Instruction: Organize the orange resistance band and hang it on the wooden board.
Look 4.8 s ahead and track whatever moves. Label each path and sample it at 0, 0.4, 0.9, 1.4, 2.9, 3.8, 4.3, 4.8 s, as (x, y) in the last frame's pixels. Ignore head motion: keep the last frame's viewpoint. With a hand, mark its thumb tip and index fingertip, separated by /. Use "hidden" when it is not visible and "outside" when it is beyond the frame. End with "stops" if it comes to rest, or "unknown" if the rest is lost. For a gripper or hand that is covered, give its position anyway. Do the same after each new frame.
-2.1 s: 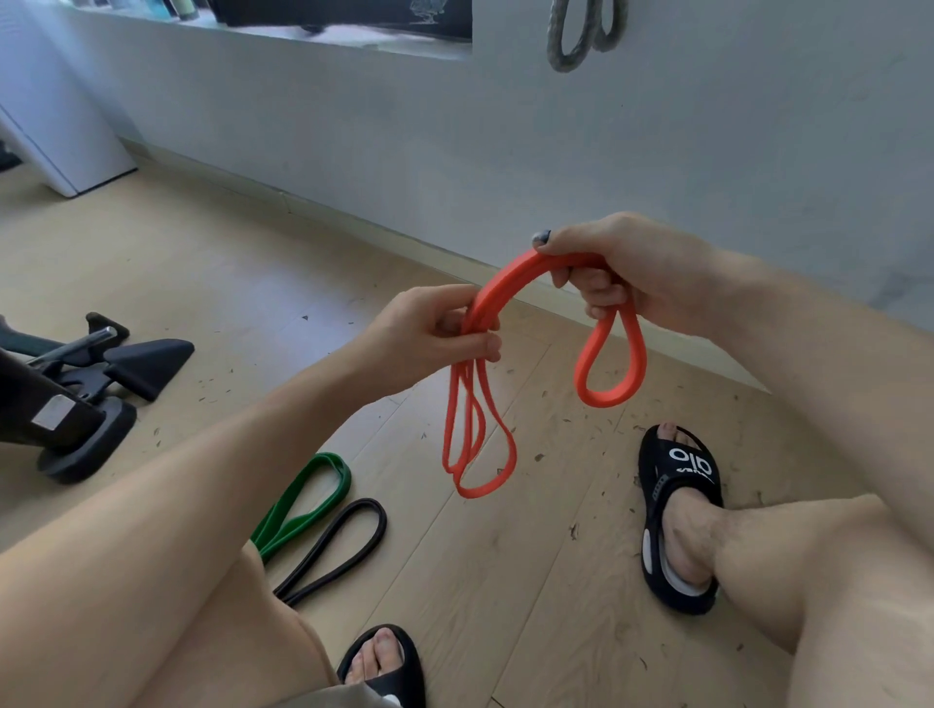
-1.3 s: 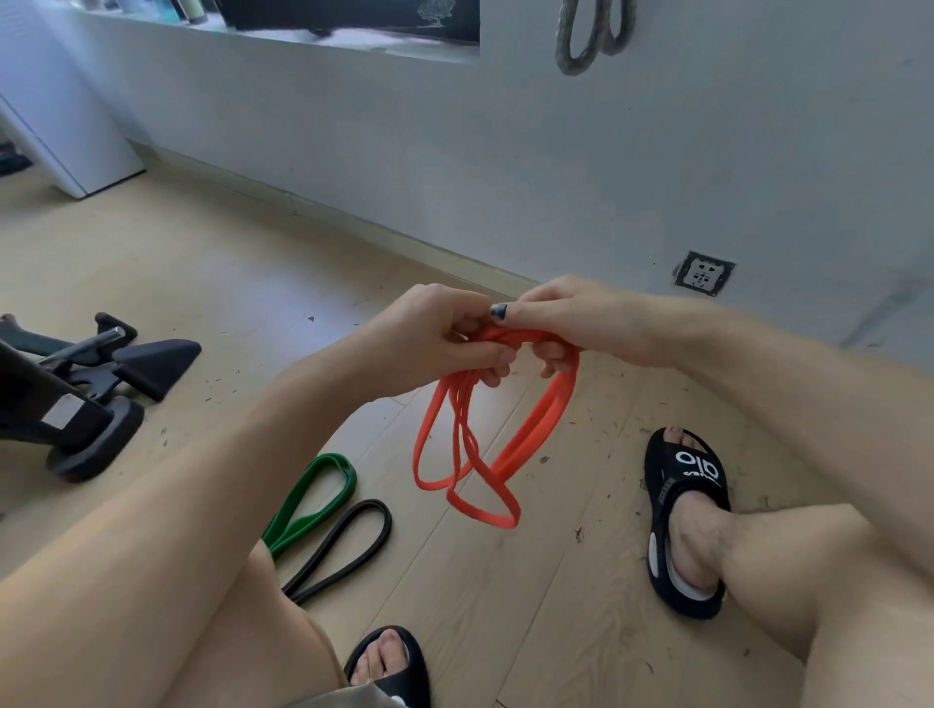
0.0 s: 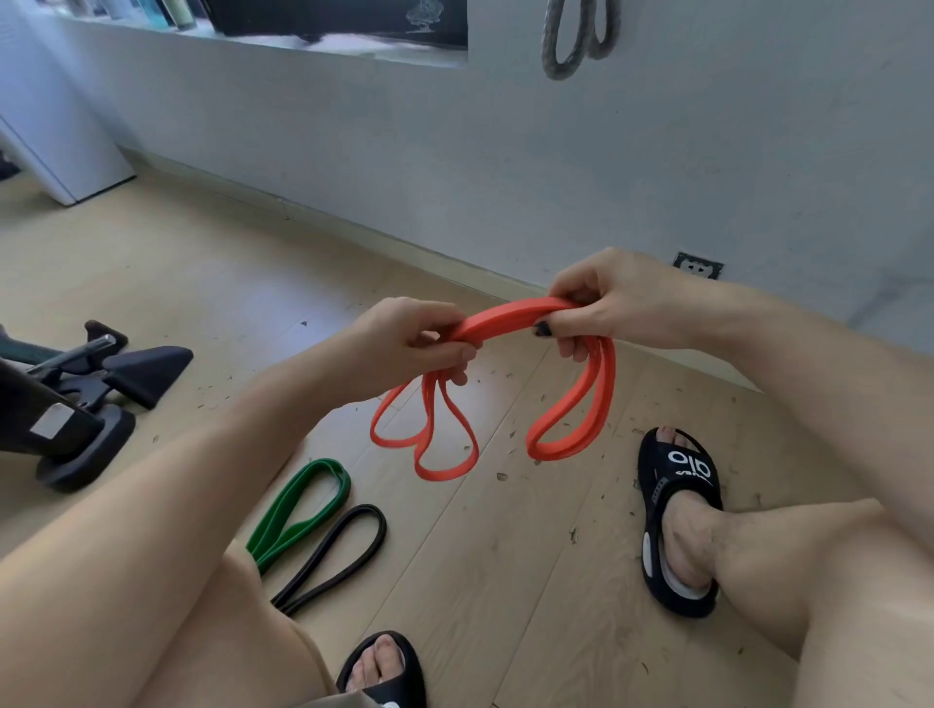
orange resistance band: (506, 317) (500, 303) (522, 277) (628, 110) hidden hidden hidden hidden
left hand: (467, 350)/(469, 352) (453, 331)/(464, 335) (479, 322)/(479, 335) (566, 185)/(567, 217) unknown
right hand: (535, 326)/(544, 336) (536, 312)/(553, 327) (559, 278)/(564, 294) (689, 82)/(679, 116) unknown

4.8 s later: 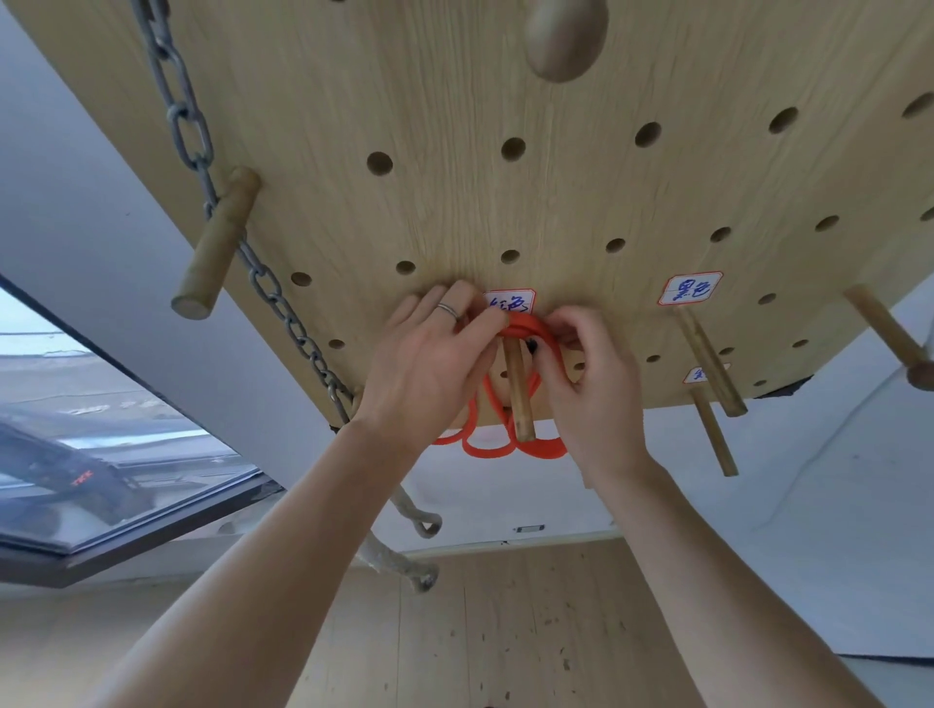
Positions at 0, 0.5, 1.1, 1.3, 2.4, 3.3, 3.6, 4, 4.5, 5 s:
orange resistance band: (520, 323) (520, 321) (523, 321) (524, 321) (510, 321) (499, 321) (498, 319) (499, 319) (499, 321) (506, 321)
left hand: (487, 322)/(486, 324) (490, 316)/(483, 324) (499, 317)/(494, 316) (500, 315)/(490, 321) (463, 374)/(446, 360) (514, 415)/(501, 389) (499, 413)/(499, 392) (508, 410)/(500, 391) (500, 416)/(502, 405) (448, 396)/(431, 378)
right hand: (541, 338)/(542, 328) (542, 340)/(542, 334) (535, 339)/(542, 332) (540, 335)/(543, 324) (561, 398)/(570, 377) (563, 409)/(564, 399) (565, 412)/(565, 406) (560, 410)/(574, 414) (556, 401)/(570, 390) (525, 402)/(550, 394)

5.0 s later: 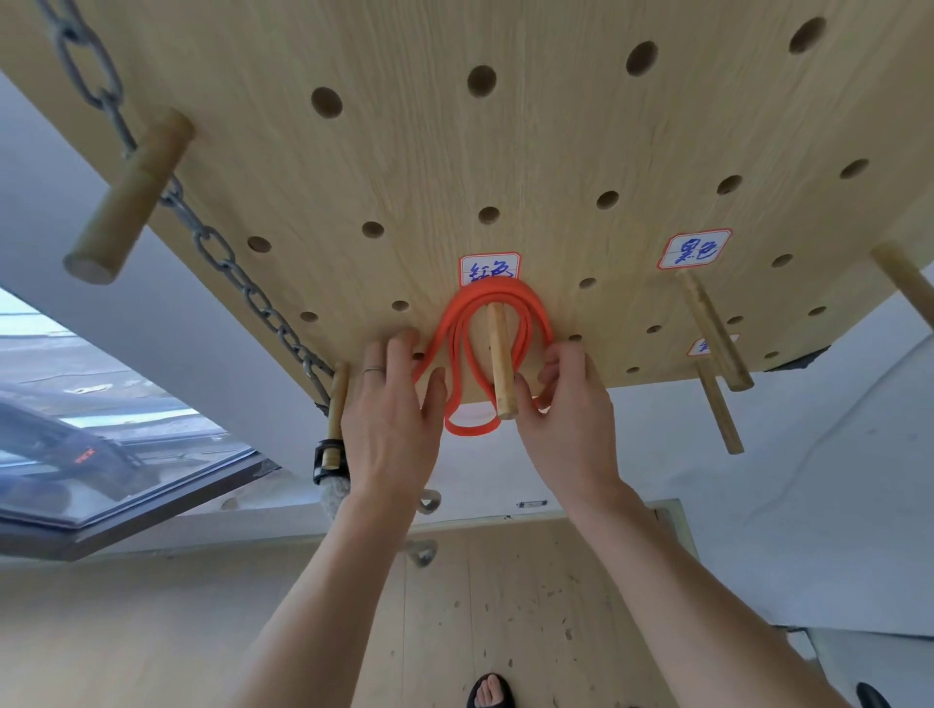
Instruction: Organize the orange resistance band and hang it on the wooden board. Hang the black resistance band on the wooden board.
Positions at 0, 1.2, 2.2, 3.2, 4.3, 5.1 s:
black resistance band: hidden hidden outside outside outside (576, 681)
left hand: (433, 371)/(413, 353) (460, 323)/(452, 305) (416, 521)/(416, 489) outside outside outside
right hand: (515, 377)/(541, 368) (535, 330)/(549, 322) (520, 474)/(537, 460) outside outside (613, 692)/(610, 686)

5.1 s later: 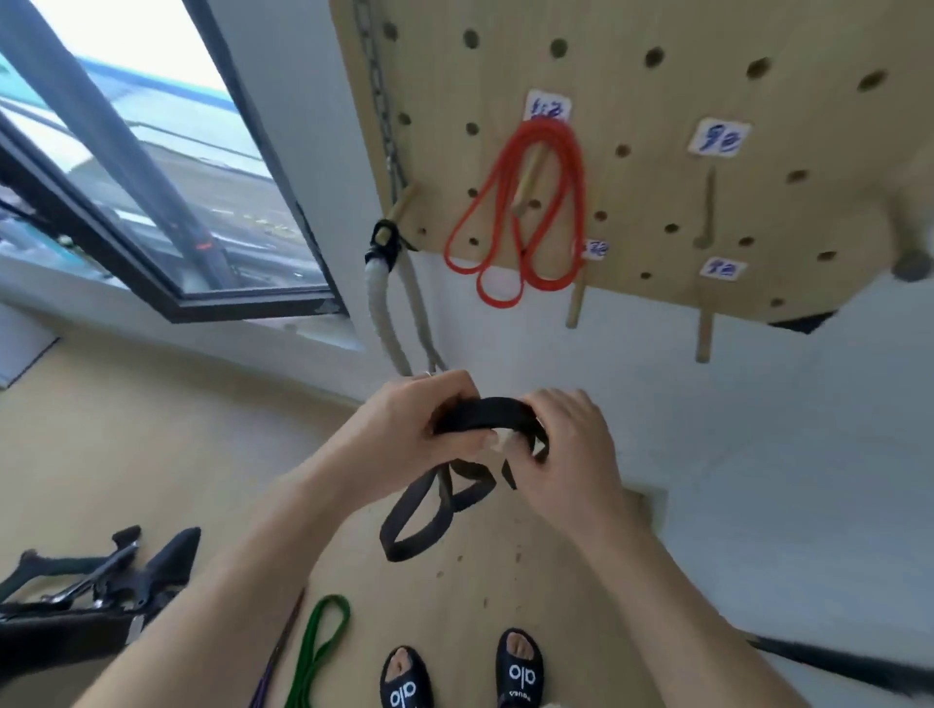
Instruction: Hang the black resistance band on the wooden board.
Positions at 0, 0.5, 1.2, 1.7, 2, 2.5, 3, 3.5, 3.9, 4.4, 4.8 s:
black resistance band: (493, 413) (662, 324) (699, 217) (681, 214) (685, 206) (686, 213) (692, 201) (690, 201) (684, 193) (699, 175) (700, 174)
left hand: (487, 438)/(470, 425) (697, 337)/(679, 331) (719, 174)/(726, 172) (698, 185)/(706, 161) (709, 163)/(719, 138) (680, 168)/(688, 149) (688, 159)/(684, 160) (694, 147)/(687, 147) (668, 161)/(670, 156) (621, 240)/(616, 232) (617, 229)/(606, 220)
right hand: (516, 430)/(516, 426) (714, 362)/(716, 357) (789, 165)/(757, 213) (756, 172)/(728, 212) (765, 158)/(736, 192) (772, 159)/(758, 188) (743, 195)/(747, 172) (717, 210)/(736, 186) (712, 218)/(746, 191) (653, 263)/(669, 247) (641, 267)/(634, 248)

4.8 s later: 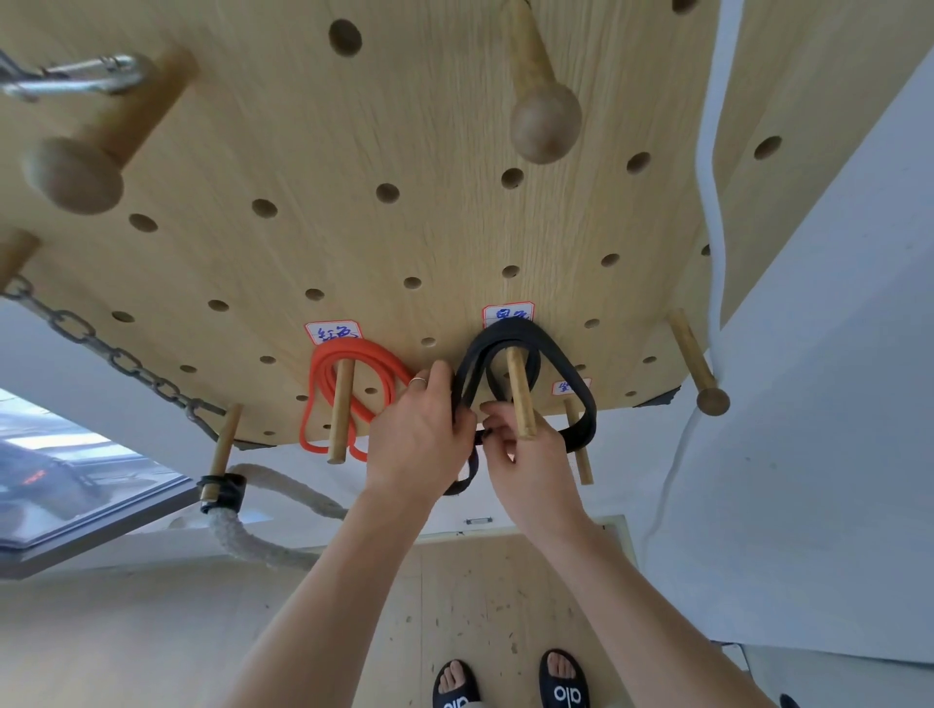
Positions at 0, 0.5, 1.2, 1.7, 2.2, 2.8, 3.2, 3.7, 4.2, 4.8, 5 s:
left hand: (457, 402)/(443, 398) (450, 392)/(437, 386) (487, 395)/(479, 395) (497, 405)/(477, 397) (496, 406)/(504, 414) (484, 412)/(453, 415) (470, 411)/(460, 426) (472, 413)/(461, 419) (475, 415)/(460, 418) (475, 420)/(461, 430) (481, 426)/(456, 435)
right hand: (494, 431)/(481, 411) (470, 397)/(496, 386) (508, 394)/(519, 397) (524, 405)/(533, 406) (533, 406)/(540, 405) (529, 404)/(530, 404) (497, 405)/(524, 390) (485, 418)/(512, 408) (493, 417)/(521, 405) (486, 421)/(499, 416) (489, 424)/(505, 410)

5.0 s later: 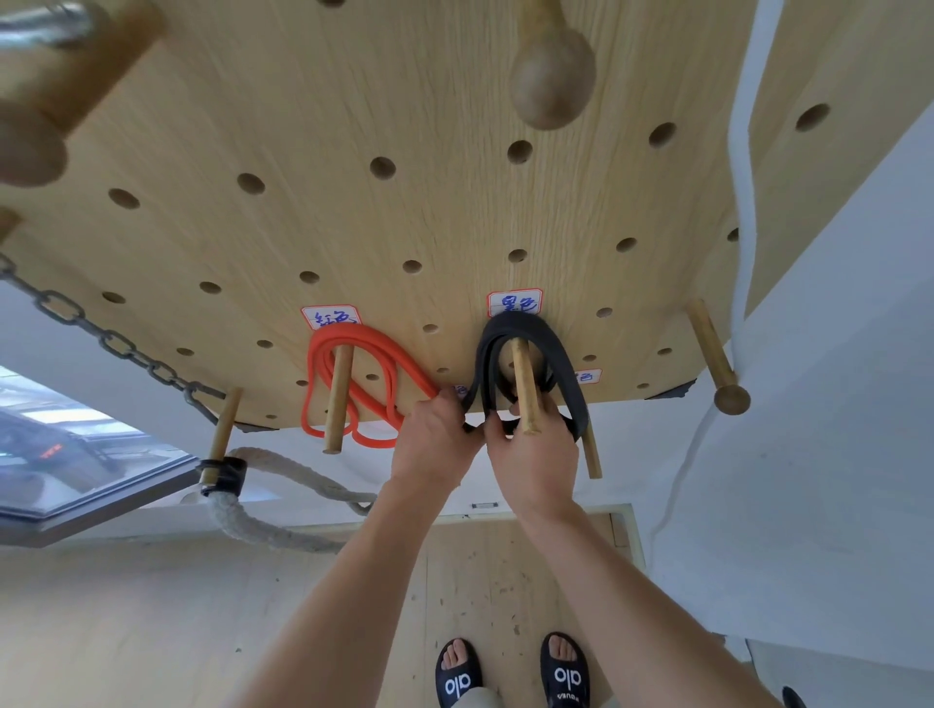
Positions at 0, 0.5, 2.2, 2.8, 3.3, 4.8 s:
black resistance band: (515, 324) (515, 325) (537, 327) (531, 321) (537, 323) (518, 323)
left hand: (485, 416)/(459, 424) (518, 359)/(480, 355) (499, 365)/(522, 305) (508, 329)/(512, 306) (516, 324)/(523, 300) (490, 387)/(469, 384)
right hand: (493, 414)/(510, 401) (545, 410)/(574, 390) (561, 390)/(576, 382) (546, 355)/(567, 339) (554, 351)/(574, 335) (544, 400)/(564, 388)

